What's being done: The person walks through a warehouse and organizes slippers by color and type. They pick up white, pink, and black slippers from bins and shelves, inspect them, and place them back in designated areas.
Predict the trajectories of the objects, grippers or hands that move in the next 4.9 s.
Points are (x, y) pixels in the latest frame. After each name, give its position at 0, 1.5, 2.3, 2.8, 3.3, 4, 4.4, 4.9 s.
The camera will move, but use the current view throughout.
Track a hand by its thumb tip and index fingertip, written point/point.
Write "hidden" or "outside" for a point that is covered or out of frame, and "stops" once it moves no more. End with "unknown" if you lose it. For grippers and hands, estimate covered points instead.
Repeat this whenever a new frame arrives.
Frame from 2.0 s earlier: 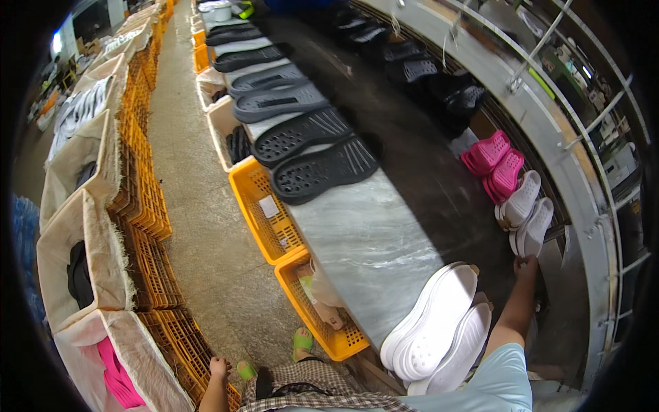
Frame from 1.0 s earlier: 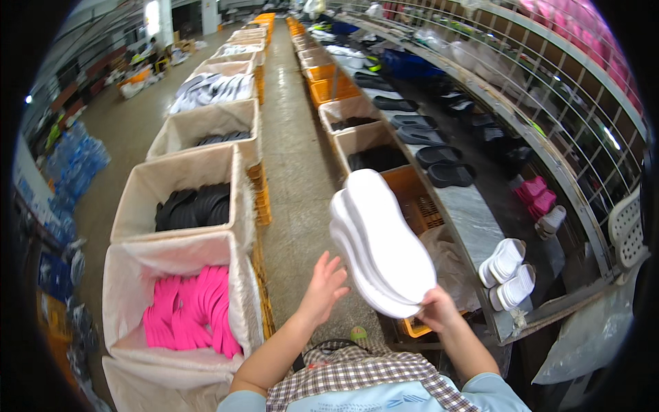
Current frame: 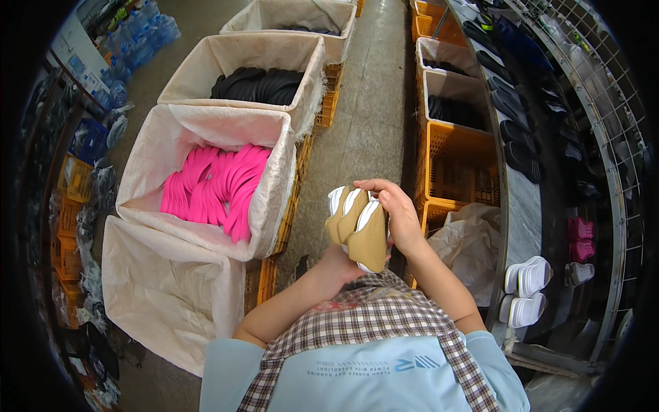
stack of white soles with tan tread: (357, 225) (326, 170) (342, 169) (347, 180) (359, 197) (352, 187) (322, 181) (303, 192)
left hand: (357, 220)/(377, 218) (329, 185)/(340, 167) (334, 187)/(338, 158) (331, 190)/(333, 159) (337, 179)/(346, 169) (334, 198)/(322, 158) (307, 171)/(325, 163) (300, 170)/(328, 160)
right hand: (381, 193)/(362, 184) (388, 200)/(371, 172) (366, 231)/(372, 175) (367, 228)/(379, 178) (396, 188)/(391, 166) (394, 218)/(386, 190) (357, 228)/(363, 181) (417, 203)/(396, 169)

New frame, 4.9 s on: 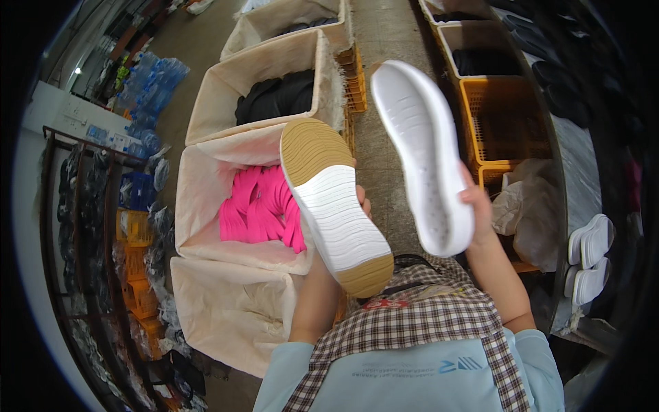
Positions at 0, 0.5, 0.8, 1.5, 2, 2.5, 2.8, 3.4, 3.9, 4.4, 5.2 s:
stack of white soles with tan tread: (336, 208) (322, 205) (326, 208) (415, 208) (441, 212) (431, 208) (426, 209) (421, 210) (407, 227) (438, 261) (269, 317)
stack of white soles with tan tread: (588, 281) (588, 281) (588, 281) (588, 281) (588, 281) (583, 274) (584, 270) (555, 282) (438, 230) (463, 246) (239, 322)
left hand: (328, 185)/(357, 164) (315, 179)/(353, 170) (317, 181)/(358, 168) (383, 184)/(409, 166) (423, 180)/(447, 173) (409, 181)/(446, 183) (398, 182)/(444, 186) (406, 184)/(447, 191) (415, 215)/(416, 199) (388, 273)/(384, 238) (262, 357)/(243, 354)
right hand: (456, 197)/(427, 159) (468, 190)/(424, 184) (485, 197)/(438, 180) (461, 216)/(445, 184) (598, 302)/(597, 303) (600, 275)/(592, 268) (601, 273)/(594, 266) (569, 296)/(575, 271) (448, 196)/(436, 190) (398, 244)/(394, 253) (290, 292)/(282, 287)

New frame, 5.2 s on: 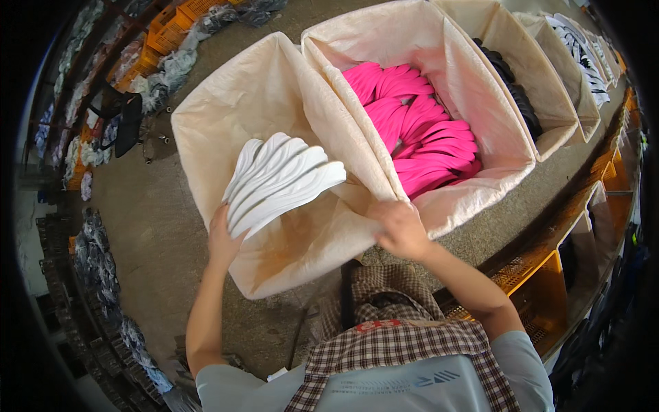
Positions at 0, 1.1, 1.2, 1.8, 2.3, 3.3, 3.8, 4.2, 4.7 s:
stack of white soles with tan tread: (288, 194) (356, 225) (354, 222) hidden hidden hidden (372, 223) stops
stack of white soles with tan tread: (263, 167) (334, 200) (333, 197) hidden hidden hidden (381, 220) stops
stack of white soles with tan tread: outside outside outside outside outside outside (578, 336) (571, 306) (551, 325)
left hand: (246, 230)/(228, 204) (337, 239)/(327, 211) (333, 236)/(325, 210) (458, 127)/(451, 91) (529, 300)/(546, 283) (505, 289)/(523, 279) (566, 341)/(571, 303) (556, 268)/(553, 273) (526, 291)/(530, 303)
right hand: (382, 230)/(382, 218) (367, 247)/(374, 248) (365, 247)/(372, 247) (546, 359)/(543, 356) outside outside (534, 387)/(541, 369) (555, 335)/(569, 310) (555, 324)/(561, 307)

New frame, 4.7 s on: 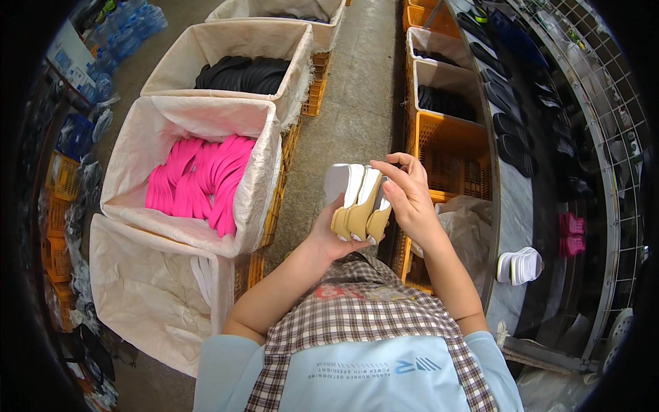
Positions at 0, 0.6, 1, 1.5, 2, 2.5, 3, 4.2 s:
stack of white soles with tan tread: (358, 201) (382, 166) (391, 150) (399, 134) (405, 143) (412, 180) (383, 159) (375, 167)
left hand: (347, 193)/(370, 194) (336, 175)/(358, 165) (340, 174)/(360, 158) (343, 172)/(354, 150) (345, 184)/(343, 145) (344, 169)/(359, 168) (299, 165)/(338, 155) (318, 151)/(356, 147)
right hand: (382, 188)/(376, 166) (398, 201)/(389, 175) (395, 225)/(393, 175) (383, 231)/(398, 173) (388, 232)/(403, 175) (408, 197)/(396, 171) (451, 199)/(409, 174) (441, 208)/(403, 186)

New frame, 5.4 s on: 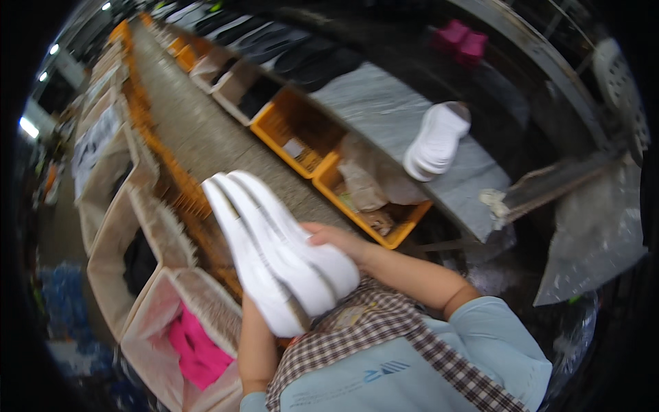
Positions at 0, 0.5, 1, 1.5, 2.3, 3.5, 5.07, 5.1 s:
stack of white soles with tan tread: (280, 252) (268, 243) (261, 245) (210, 359) outside (304, 393) hidden hidden
stack of white soles with tan tread: (438, 140) (441, 144) (419, 135) (239, 319) outside (309, 395) hidden hidden
left hand: (254, 250)/(270, 233) (259, 247)/(274, 228) (252, 251)/(224, 236) (224, 347)/(196, 359) outside (312, 386)/(304, 398) (270, 243)/(263, 221) (266, 241)/(260, 220)
right hand: (314, 240)/(291, 223) (466, 103)/(465, 100) (429, 69)/(420, 66) (152, 329)/(147, 317) (292, 408)/(272, 403) (317, 359)/(305, 374) (418, 99)/(415, 95) (426, 95)/(424, 91)

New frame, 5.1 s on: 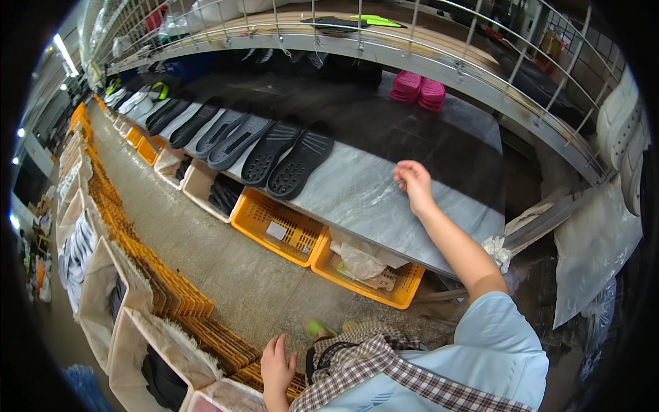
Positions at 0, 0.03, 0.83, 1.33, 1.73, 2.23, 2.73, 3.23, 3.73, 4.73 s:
stack of pink soles: (431, 95) (431, 95) (438, 105) (444, 113) (290, 141) (116, 235) (120, 255) (122, 255) (115, 251) (122, 246)
left hand: (297, 355)/(283, 338) (292, 354)/(279, 336) (272, 304)/(266, 292) (265, 287)/(260, 273) (236, 223)/(229, 196) (143, 242)/(156, 225) (151, 257)/(169, 241) (146, 259)/(165, 243) (136, 261)/(156, 240) (166, 265)/(154, 239)
right hand: (400, 175)/(396, 170) (406, 165)/(403, 160) (447, 103)/(446, 105) (457, 132)/(455, 129) (342, 198)/(343, 180) (175, 271)/(180, 222) (164, 259)/(163, 243) (169, 241)/(173, 237) (169, 250)/(173, 235) (180, 263)/(169, 221)

